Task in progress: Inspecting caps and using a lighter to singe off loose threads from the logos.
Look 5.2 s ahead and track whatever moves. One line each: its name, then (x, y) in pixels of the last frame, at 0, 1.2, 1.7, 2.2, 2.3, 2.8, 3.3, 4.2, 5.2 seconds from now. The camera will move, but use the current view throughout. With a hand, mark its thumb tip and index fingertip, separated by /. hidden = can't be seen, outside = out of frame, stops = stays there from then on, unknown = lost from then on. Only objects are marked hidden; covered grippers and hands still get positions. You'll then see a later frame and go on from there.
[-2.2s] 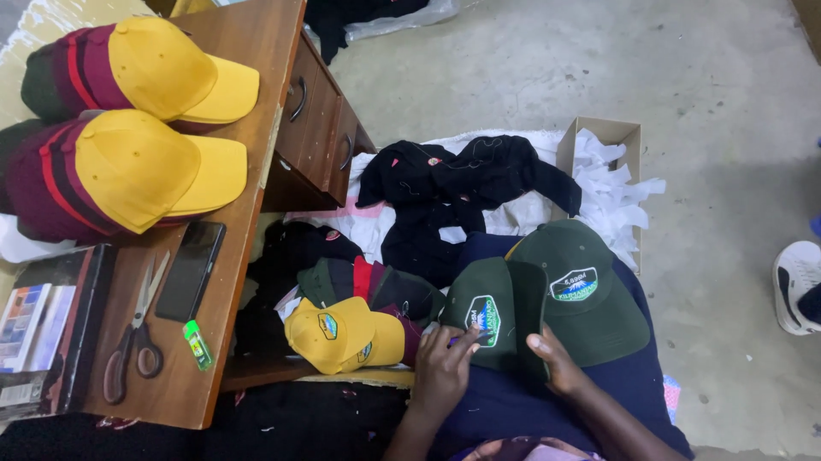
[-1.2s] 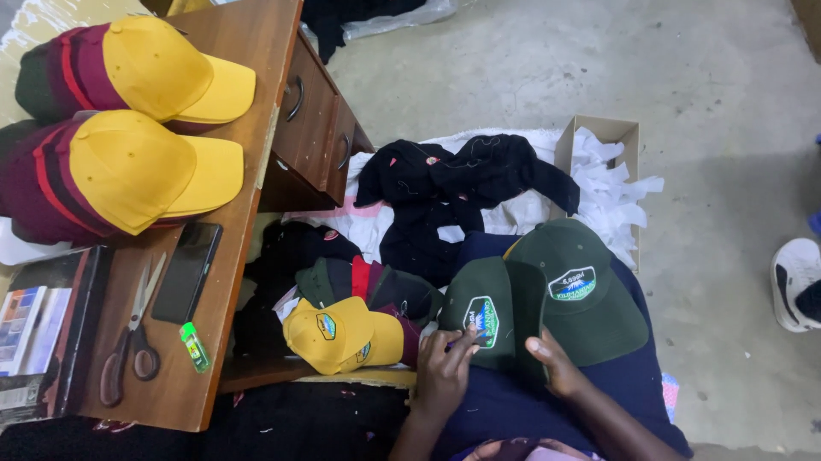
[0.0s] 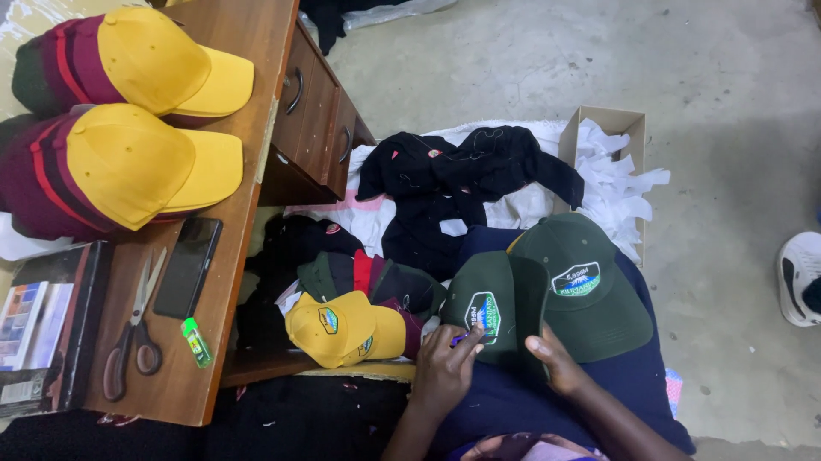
purple thread snips: (460, 336) (462, 338) (461, 337) hidden hidden hidden hidden (450, 331) (476, 325)
left hand: (474, 348)/(482, 327) (474, 346)/(480, 326) (472, 350)/(479, 327) (472, 346)/(479, 329) (472, 341)/(471, 318) (473, 338)/(474, 316) (474, 336)/(470, 315) (464, 327)/(452, 304) (478, 336)/(470, 315)
right hand: (531, 344)/(517, 309) (533, 347)/(517, 311) (533, 346)/(519, 311) (534, 349)/(518, 313) (527, 360)/(514, 320) (531, 373)/(511, 320) (527, 390)/(510, 329) (528, 380)/(510, 339) (521, 390)/(508, 326)

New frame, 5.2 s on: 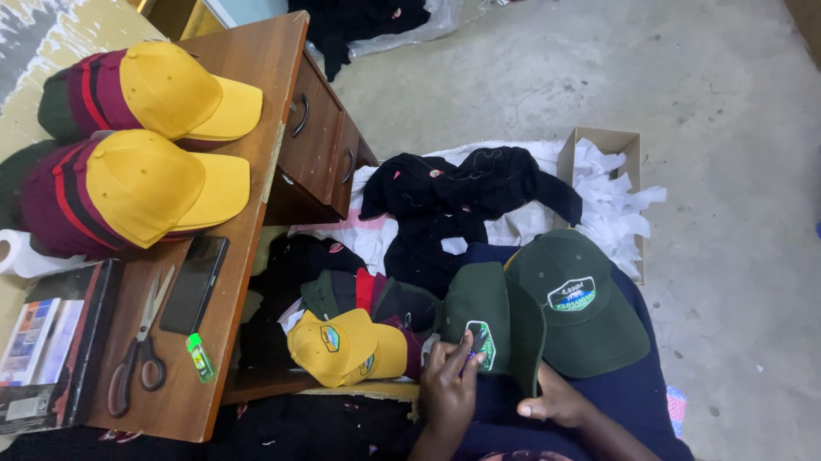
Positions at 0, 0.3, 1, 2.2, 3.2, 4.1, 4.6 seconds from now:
purple thread snips: (476, 346) (471, 352) (475, 348) (461, 352) (461, 355) (462, 358) (458, 349)
left hand: (478, 357)/(470, 336) (476, 356)/(474, 335) (478, 360)/(474, 335) (469, 362)/(469, 337) (463, 363)/(464, 341) (462, 367)/(464, 341) (456, 357)/(464, 337)
right hand: (523, 412)/(510, 346) (525, 416)/(510, 347) (530, 411)/(512, 350) (534, 402)/(520, 345) (547, 393)/(519, 344) (543, 398)/(521, 341) (552, 389)/(521, 340)

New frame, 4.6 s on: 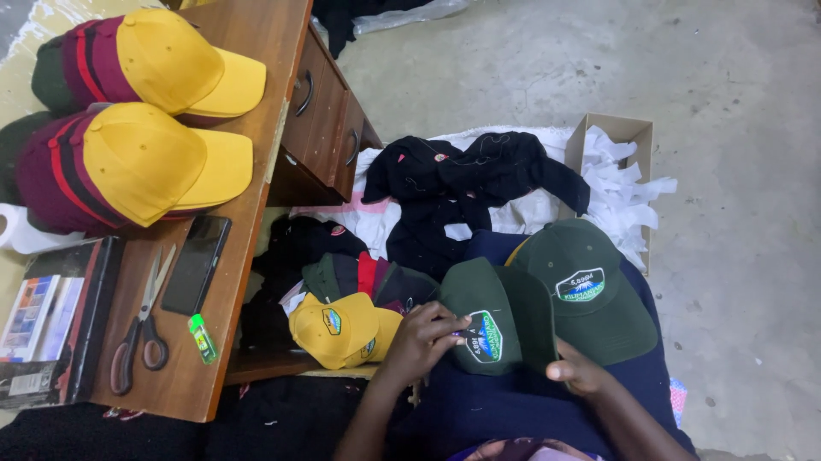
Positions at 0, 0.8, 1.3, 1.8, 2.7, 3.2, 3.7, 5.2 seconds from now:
dark green cap with embroidered logo: (498, 316) (499, 319) (502, 319) (500, 317) (518, 309) (519, 306) (519, 307) (512, 306)
purple thread snips: (462, 333) (463, 333) hidden hidden (487, 344) (487, 340) (487, 342) (478, 342)
left hand: (460, 340)/(469, 321) (458, 339)/(473, 325) (461, 337)/(475, 323) (465, 340)/(474, 326) (496, 345)/(490, 326) (493, 341)/(492, 325) (495, 345)/(489, 324) (483, 347)/(482, 325)
right hand: (553, 375)/(523, 325) (557, 373)/(524, 325) (557, 371)/(523, 326) (553, 373)/(527, 323) (524, 407)/(519, 349) (525, 399)/(523, 347) (530, 401)/(524, 346) (547, 389)/(534, 336)

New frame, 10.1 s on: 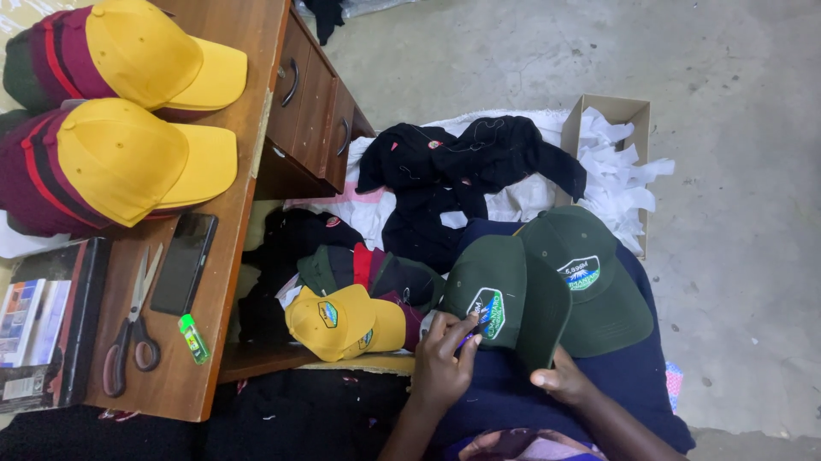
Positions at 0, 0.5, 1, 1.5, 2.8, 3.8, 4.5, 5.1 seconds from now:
dark green cap with embroidered logo: (504, 300) (504, 299) (503, 300) (503, 299) (502, 295) (503, 297) (504, 297) (521, 291)
purple thread snips: (468, 336) (468, 336) (468, 335) (461, 334) (470, 333) (469, 333) (452, 330) (439, 328)
left hand: (473, 340)/(475, 318) (474, 340)/(478, 318) (475, 341)/(477, 317) (469, 331)/(474, 316) (475, 339)/(479, 316) (478, 340)/(482, 317) (477, 336)/(483, 313) (461, 327)/(450, 295)
right hand: (537, 383)/(524, 322) (536, 382)/(525, 324) (536, 379)/(523, 320) (537, 375)/(520, 325) (541, 357)/(520, 317) (541, 358)/(522, 314) (541, 360)/(523, 316) (559, 358)/(539, 325)

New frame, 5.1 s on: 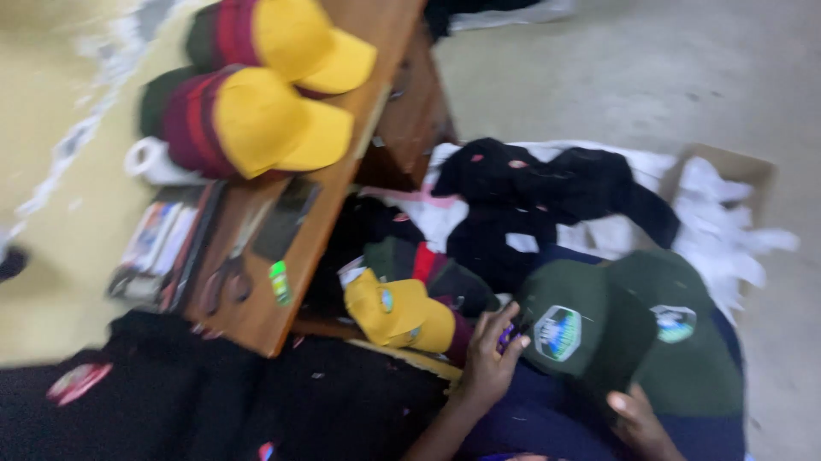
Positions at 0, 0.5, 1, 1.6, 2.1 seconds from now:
dark green cap with embroidered logo: (584, 323) (585, 329) (586, 338) (603, 332) (615, 321)
purple thread snips: (507, 334) (282, 300) (274, 313) stops
green lighter: (280, 283) (280, 283) (287, 275) (518, 317) (559, 352)
left hand: (522, 341)/(517, 308) (289, 319)/(280, 311) (309, 278)/(298, 278) (493, 327)/(500, 308) (556, 360)/(565, 345)

